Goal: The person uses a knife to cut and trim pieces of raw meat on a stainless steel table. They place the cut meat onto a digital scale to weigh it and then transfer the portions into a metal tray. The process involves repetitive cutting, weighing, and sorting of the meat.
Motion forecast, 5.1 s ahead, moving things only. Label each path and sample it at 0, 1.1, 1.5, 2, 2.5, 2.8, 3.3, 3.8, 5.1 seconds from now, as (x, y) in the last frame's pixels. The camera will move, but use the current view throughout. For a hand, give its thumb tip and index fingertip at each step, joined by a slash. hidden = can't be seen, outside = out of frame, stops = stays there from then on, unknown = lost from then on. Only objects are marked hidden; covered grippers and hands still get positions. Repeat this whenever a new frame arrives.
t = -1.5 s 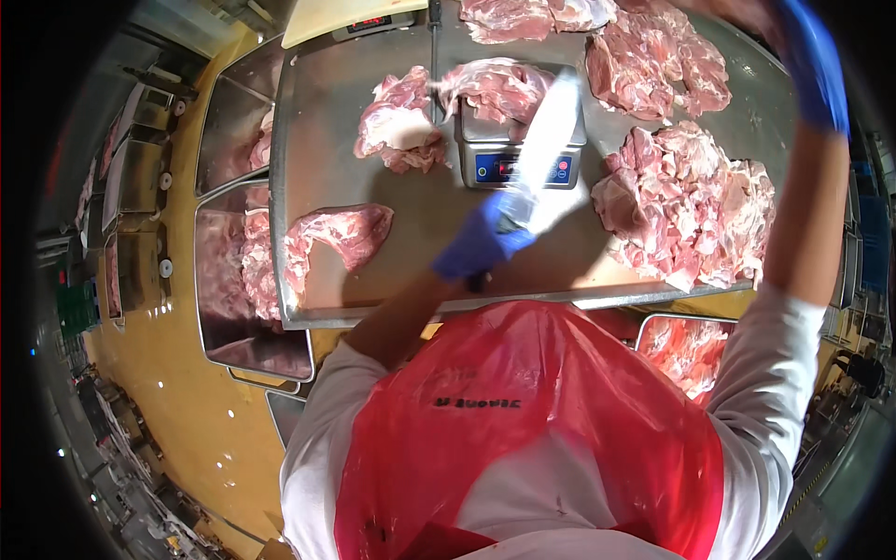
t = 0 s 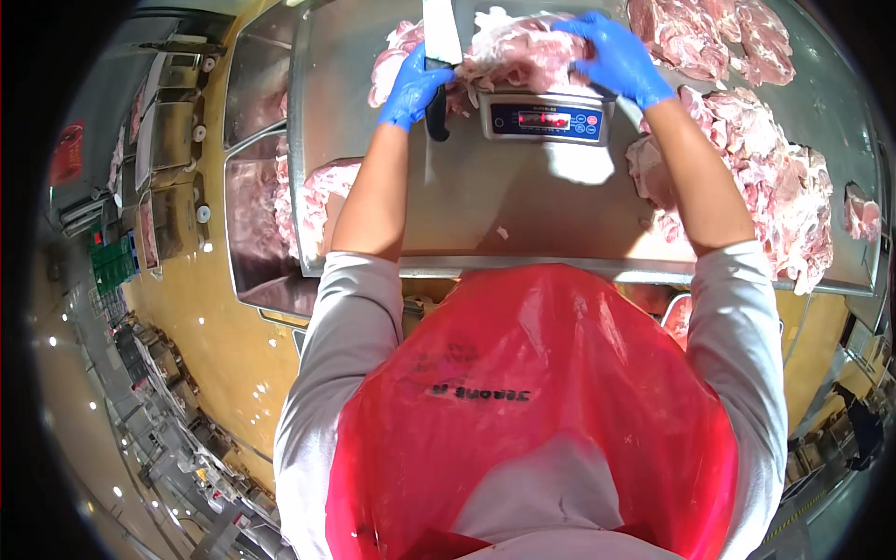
large black-handled knife: (441, 49) (479, 41) (543, 22) (510, 44) (458, 53) (422, 34) (446, 67) (472, 78) (572, 84)
broad slab of raw meat: (521, 53) (554, 69) (555, 74) (553, 67) (548, 43) (547, 46) (549, 48) (556, 48) (532, 38)
left hand: (456, 74)/(453, 51) (497, 67)/(492, 41) (578, 23)/outside (542, 10)/(540, 5) (484, 12)/outside (441, 67)/(434, 41) (462, 107)/(458, 79) (485, 123)/(474, 103) (543, 125)/(564, 79)
right hand: (571, 61)/(561, 31) (572, 118)/(592, 109) (541, 137)/(557, 143) (566, 113)/(579, 112) (594, 33)/(599, 11) (597, 30)/(598, 17) (607, 43)/(608, 25) (616, 43)/(622, 35) (606, 68)/(616, 56)

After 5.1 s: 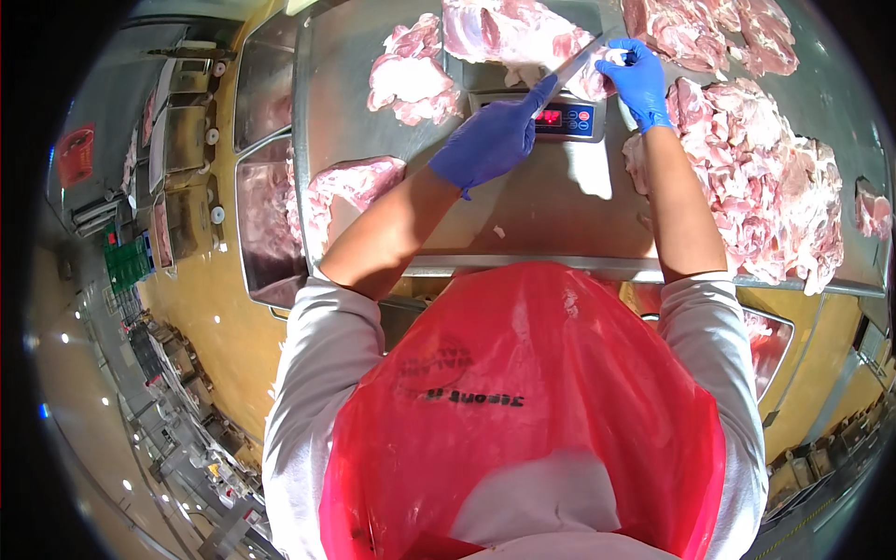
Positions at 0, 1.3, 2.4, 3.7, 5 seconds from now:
large black-handled knife: (557, 78) (450, 84) outside (487, 90) (536, 125)
broad slab of raw meat: (521, 35) (539, 42) (524, 32) (506, 24) (510, 33)
small scrap of fat: (613, 57) (778, 111) hidden hidden hidden
left hand: (530, 121)/(548, 74) (461, 112)/(456, 72) (463, 26)/(462, 6) (480, 124)/(476, 86) (528, 156)/(525, 105)
right hand: (597, 61)/(608, 48) (775, 116)/(778, 101) (583, 56)/(599, 36) (553, 59)/(553, 54) (559, 34)/(558, 28)

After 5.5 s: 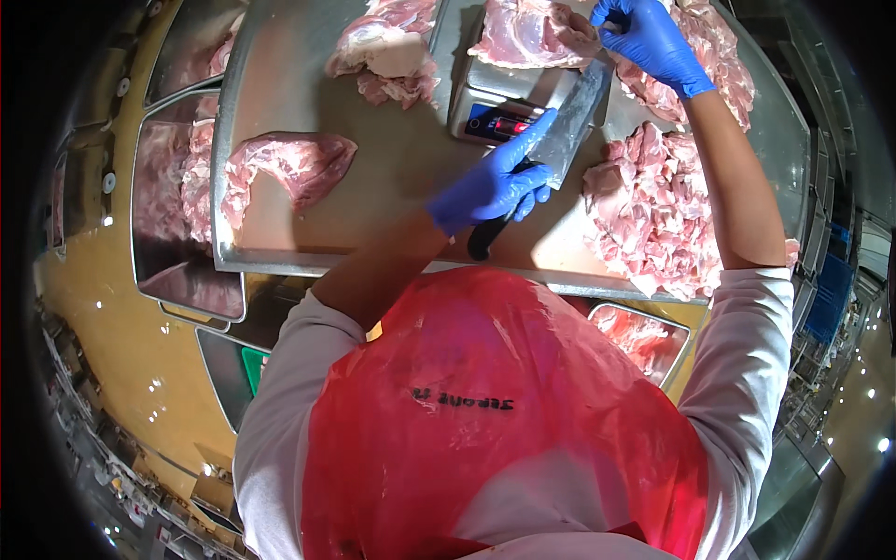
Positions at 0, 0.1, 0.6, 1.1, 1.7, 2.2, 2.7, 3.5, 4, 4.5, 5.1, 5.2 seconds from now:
large black-handled knife: (559, 143) (574, 127) (562, 188) (364, 221) (435, 196) (362, 317) (344, 372) (300, 300) (318, 216) (346, 177) (335, 205) (357, 185)
broad slab of raw meat: (535, 32) (538, 37) (547, 48) (547, 48) (522, 28) (212, 280) (284, 383) stops
long curved piece of raw meat: (294, 162) (294, 162) (294, 162) (294, 162) (294, 162) (294, 162) (290, 144) (340, 178) (524, 31) (546, 51) (542, 58) (533, 50)
small scrap of fat: (594, 28) (606, 36) (741, 37) hidden hidden hidden hidden hidden hidden hidden hidden hidden
left hand: (550, 175)/(553, 120) (571, 151)/(571, 96) (543, 221)/(550, 172) (400, 270)/(390, 233) (467, 242)/(457, 207) (410, 351)/(396, 336) (383, 388)/(369, 379) (346, 306)/(321, 293) (372, 251)/(351, 223) (397, 227)/(379, 200) (380, 241)/(363, 219) (403, 230)/(385, 207)
right hand: (597, 32)/(606, 33) (606, 40)/(609, 42) (749, 29)/(736, 13) (673, 184)/(669, 160) (552, 56)/(557, 21) (246, 392)/(202, 357) (321, 145)/(323, 108) (340, 174)/(335, 176) (538, 45)/outside (567, 59)/(569, 12) (571, 78)/(571, 22) (556, 71)/(554, 25)

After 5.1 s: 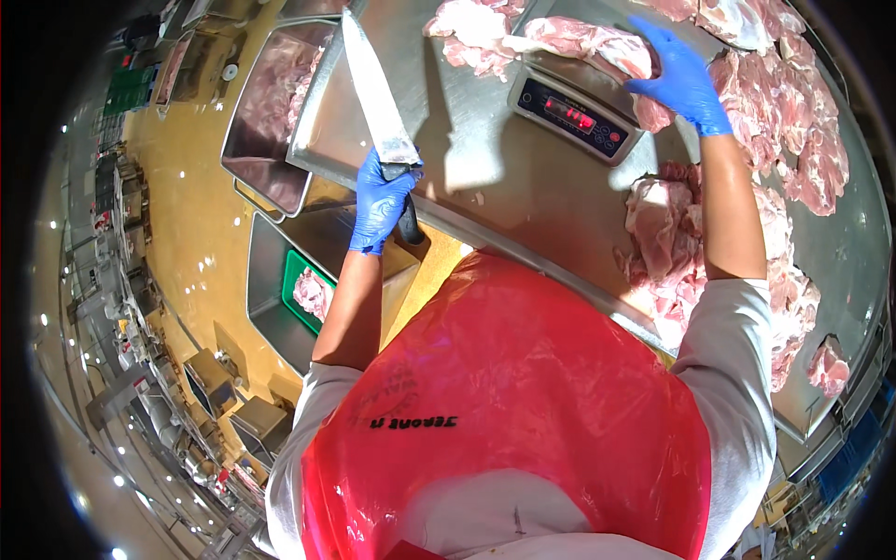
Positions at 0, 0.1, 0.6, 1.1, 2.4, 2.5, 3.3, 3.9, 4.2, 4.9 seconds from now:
large black-handled knife: (386, 126) (407, 114) (539, 67) (539, 87) (398, 82) (399, 76) (429, 57) (446, 109) (395, 135) (279, 183)
long curved piece of raw meat: (602, 49) (603, 47) (598, 37) (604, 40) (621, 56) (613, 55) (688, 269) (700, 184) hidden hidden
left hand: (414, 169)/(406, 146) (433, 165)/(425, 140) (539, 93)/(543, 48) (528, 118)/(537, 67) (409, 122)/(403, 110) (411, 119)/(405, 105) (430, 95)/(435, 69) (438, 161)/(443, 140) (408, 189)/(405, 163) (301, 196)/(297, 188)
right hand: (630, 75)/(633, 20) (623, 71)/(627, 27) (604, 55)/(610, 27) (599, 45)/(604, 19) (618, 68)/(641, 40) (606, 68)/(631, 42) (698, 261)/(709, 261) (731, 163)/(762, 142) unknown

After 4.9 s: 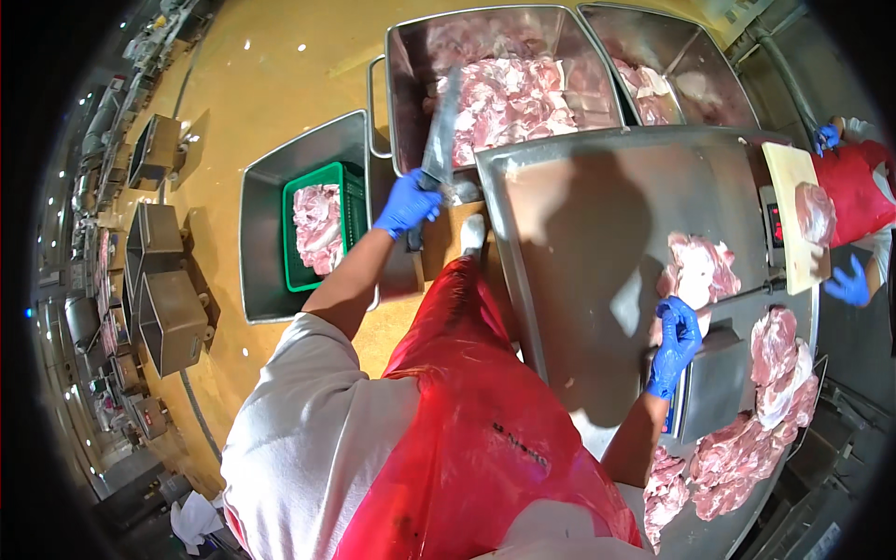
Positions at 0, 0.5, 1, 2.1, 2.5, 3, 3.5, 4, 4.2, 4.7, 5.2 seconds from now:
large black-handled knife: (435, 157) (402, 82) (374, 77) (413, 61) (650, 195) (756, 339) (659, 270) (680, 290) (676, 357) (707, 431) (687, 407)
large thick chunk of raw meat: hidden hidden (546, 96) (614, 129) (693, 276) (724, 385) (718, 389) (718, 389) (719, 386) (716, 402) (718, 381)
left hand: (440, 197)/(442, 182) (403, 99)/(399, 80) (394, 99)/(391, 94) (423, 80)/(422, 70) (652, 201)/(674, 199) (731, 359)/(732, 354) (658, 289)/(665, 280) (640, 311)/(645, 303) (655, 368)/(653, 360) (695, 428)/(726, 427) (661, 411)/(696, 396)
right hand: (663, 311)/(668, 301) (559, 90)/(556, 84) (564, 88)/(570, 83) (636, 148)/(647, 139) (694, 337)/(714, 312) (715, 413)/(722, 403) (717, 442)/(736, 438) (712, 444)/(730, 437) (710, 418)/(724, 414) (695, 424)/(709, 422) (677, 397)/(683, 395)

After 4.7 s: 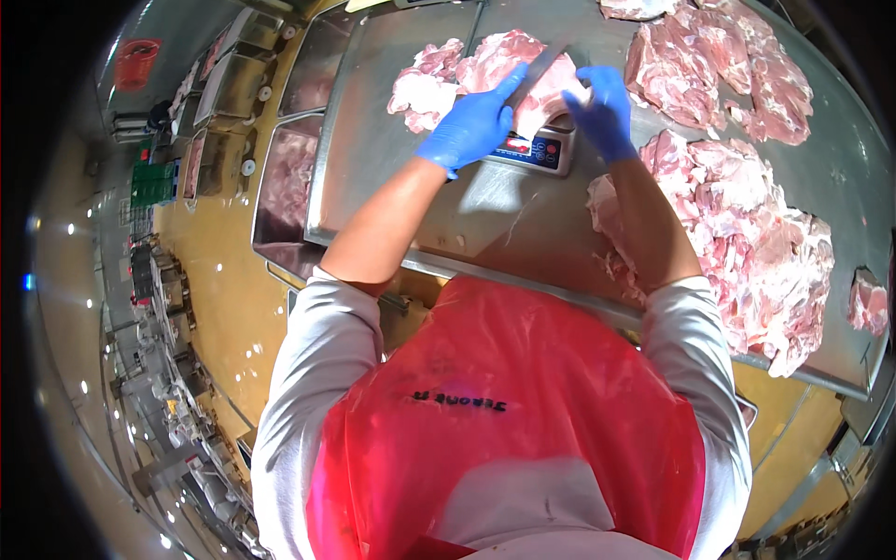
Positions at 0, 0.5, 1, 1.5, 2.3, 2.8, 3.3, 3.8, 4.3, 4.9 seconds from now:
large black-handled knife: (518, 95) (464, 127) (470, 59) (481, 47) (449, 107) (461, 100) (493, 116) (476, 162) (382, 157) (430, 96)
large thick chunk of raw meat: (524, 77) (517, 73) (541, 80) (544, 79) (501, 82) (501, 83) (483, 78) (483, 78) (483, 78) (528, 72)
strip of fatty meat trimming: hidden hidden hidden hidden (507, 17) (500, 20) (493, 7) (379, 97) hidden hidden
left hand: (504, 113)/(517, 68) (455, 160)/(450, 116) (464, 91)/(462, 42) (495, 62)/(467, 30) (442, 134)/(452, 88) (457, 123)/(465, 77) (486, 141)/(499, 95) (466, 175)/(484, 137) (395, 187)/(394, 155) (446, 125)/(443, 106)
right hand: (560, 106)/(566, 87) (524, 127)/(525, 118) (574, 91)/(600, 95) (582, 71)/(583, 76) (507, 19)/(517, 9) (496, 15)/(499, 2) outside (392, 80)/(385, 66) outside (549, 59)/(549, 51)

